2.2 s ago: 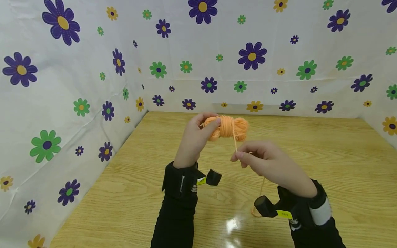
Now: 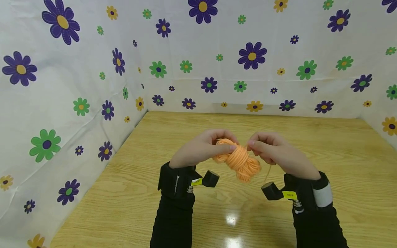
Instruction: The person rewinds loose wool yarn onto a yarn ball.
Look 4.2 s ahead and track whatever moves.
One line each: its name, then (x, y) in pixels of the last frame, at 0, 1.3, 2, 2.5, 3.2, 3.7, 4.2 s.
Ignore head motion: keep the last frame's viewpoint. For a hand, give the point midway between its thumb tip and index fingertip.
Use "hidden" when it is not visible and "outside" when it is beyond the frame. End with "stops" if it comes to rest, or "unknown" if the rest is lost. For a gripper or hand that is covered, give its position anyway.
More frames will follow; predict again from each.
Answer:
orange yarn skein: (238, 158) (232, 135) (228, 126) (233, 131) (238, 156) stops
left hand: (228, 145) (218, 125) (213, 118) (217, 121) (225, 141) stops
right hand: (240, 146) (234, 158) (218, 164) (217, 163) (229, 157) (237, 150) (244, 145)

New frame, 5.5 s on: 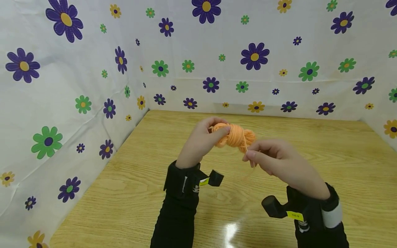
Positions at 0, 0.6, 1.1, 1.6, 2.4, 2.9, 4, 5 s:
orange yarn skein: (235, 136) (231, 126) (237, 130) (241, 151) (241, 164) (239, 159) (237, 146) (237, 125)
left hand: (221, 126) (216, 118) (220, 121) (226, 136) (232, 149) (230, 146) (226, 135) (222, 118)
right hand: (238, 154) (219, 163) (217, 162) (230, 156) (237, 151) (243, 146) (234, 148) (229, 142)

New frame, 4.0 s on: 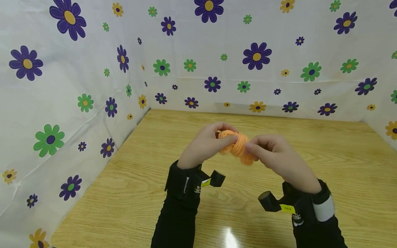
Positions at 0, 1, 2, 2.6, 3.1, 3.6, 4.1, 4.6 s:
orange yarn skein: (239, 145) (240, 125) (244, 123) (252, 125) (252, 128) (246, 129) (247, 135) (245, 146)
left hand: (228, 135) (224, 118) (228, 120) (236, 125) (237, 126) (231, 126) (236, 131) (234, 144)
right hand: (236, 148) (231, 142) (237, 129) (242, 126) (242, 124) (243, 127) (243, 132) (241, 143)

